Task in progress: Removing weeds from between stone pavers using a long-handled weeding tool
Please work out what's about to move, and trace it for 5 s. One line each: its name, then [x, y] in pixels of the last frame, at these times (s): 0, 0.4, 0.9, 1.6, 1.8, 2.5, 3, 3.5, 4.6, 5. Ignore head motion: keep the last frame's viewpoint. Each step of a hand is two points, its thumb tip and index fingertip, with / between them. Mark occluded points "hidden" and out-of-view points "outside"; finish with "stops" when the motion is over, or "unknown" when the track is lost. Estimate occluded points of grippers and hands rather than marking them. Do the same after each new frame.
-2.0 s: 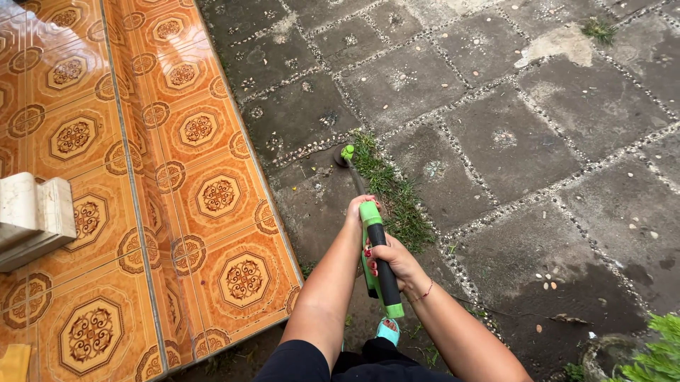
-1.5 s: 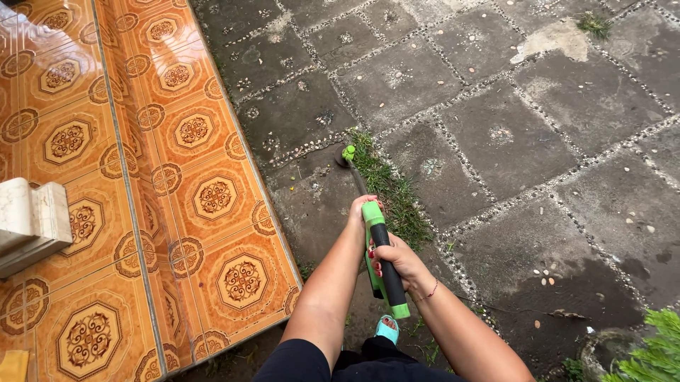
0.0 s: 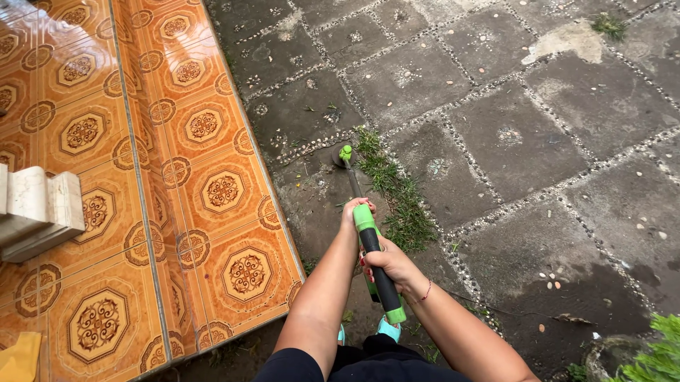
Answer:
green and black long-handled weeding tool: [367, 225] [364, 228] [373, 233] [386, 234] [389, 234] [370, 222] [368, 206] [379, 202] [376, 194] [383, 194]
left hand: [369, 196]/[372, 205] [367, 196]/[373, 207] [378, 201]/[383, 212] [392, 202]/[395, 211] [395, 202]/[399, 209] [377, 195]/[375, 200] [374, 179]/[379, 188] [384, 176]/[386, 185] [380, 169]/[384, 177] [387, 174]/[391, 180]
right hand: [362, 260]/[360, 248] [360, 265]/[358, 251] [368, 269]/[366, 256] [381, 272]/[380, 258] [384, 271]/[382, 257] [367, 258]/[366, 245] [363, 238]/[363, 226] [374, 230]/[374, 219] [372, 220]/[370, 208] [377, 220]/[375, 208]

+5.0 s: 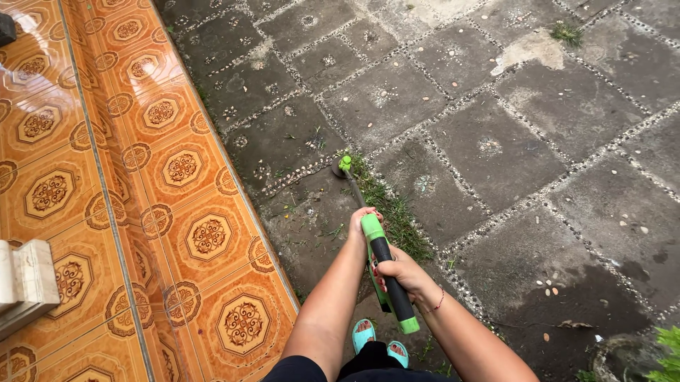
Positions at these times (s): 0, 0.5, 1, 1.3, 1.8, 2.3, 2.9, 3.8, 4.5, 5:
green and black long-handled weeding tool: [375, 235] [380, 237] [368, 237] [370, 242] [382, 246] [383, 269] [382, 293] [366, 321] [372, 327] [392, 337]
left hand: [376, 208]/[381, 215] [381, 204]/[386, 212] [370, 208]/[373, 214] [371, 211]/[377, 220] [384, 216]/[385, 224] [387, 233]/[392, 242] [389, 254]/[394, 265] [375, 274]/[374, 285] [379, 280]/[385, 294] [397, 286]/[403, 300]
right hand: [374, 271]/[371, 257] [380, 275]/[377, 260] [369, 280]/[365, 263] [372, 281]/[368, 265] [384, 289]/[379, 271] [385, 318]/[381, 302] [376, 349]/[375, 329] outside/[354, 367] outside/[362, 371] outside

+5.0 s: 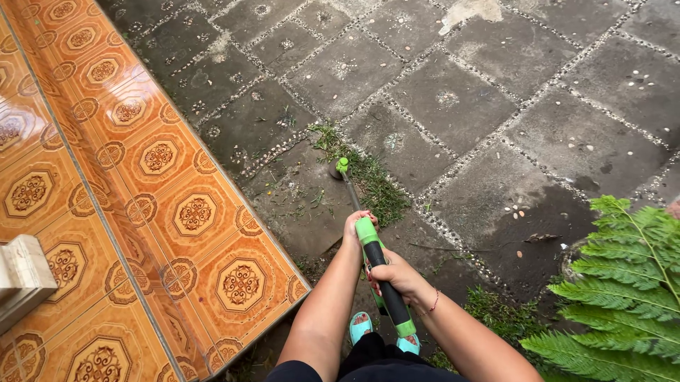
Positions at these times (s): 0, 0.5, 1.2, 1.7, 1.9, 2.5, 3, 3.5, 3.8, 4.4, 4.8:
green and black long-handled weeding tool: [368, 236] [388, 241] [402, 251] [402, 253] [400, 249] [400, 247] [401, 249] [402, 253] [395, 253] [386, 241] [389, 242]
left hand: [370, 205]/[376, 213] [388, 209]/[395, 219] [400, 216]/[407, 227] [398, 216]/[406, 227] [398, 219]/[397, 222] [399, 217]/[398, 220] [401, 214]/[406, 226] [403, 218]/[409, 230] [397, 219]/[401, 229] [388, 211]/[391, 218] [391, 213]/[392, 220]
right hand: [369, 277]/[364, 261] [391, 284]/[386, 269] [409, 298]/[403, 282] [412, 303]/[406, 287] [411, 300]/[403, 285] [407, 293]/[400, 279] [405, 294]/[400, 282] [406, 300]/[400, 283] [399, 302]/[393, 286] [386, 286]/[382, 271] [390, 287]/[385, 270]

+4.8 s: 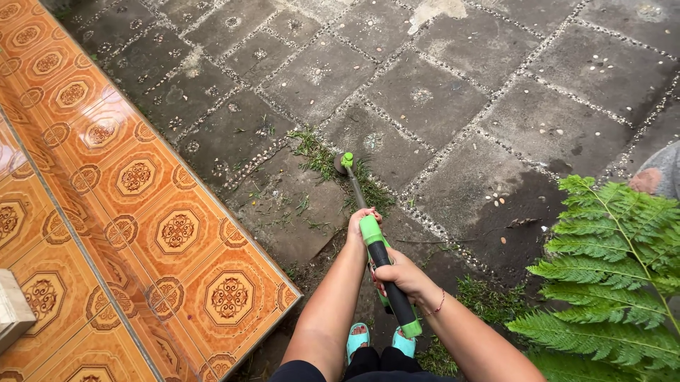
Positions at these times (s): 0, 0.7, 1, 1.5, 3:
green and black long-handled weeding tool: [372, 235] [375, 245] [366, 245] [359, 240] [375, 271]
left hand: [374, 208]/[375, 214] [378, 212]/[382, 221] [369, 217]/[369, 221] [361, 210]/[364, 215] [380, 241]/[378, 242]
right hand: [374, 277]/[369, 262] [376, 290]/[371, 272] [367, 293]/[362, 274] [361, 282]/[356, 267] [374, 323]/[371, 306]

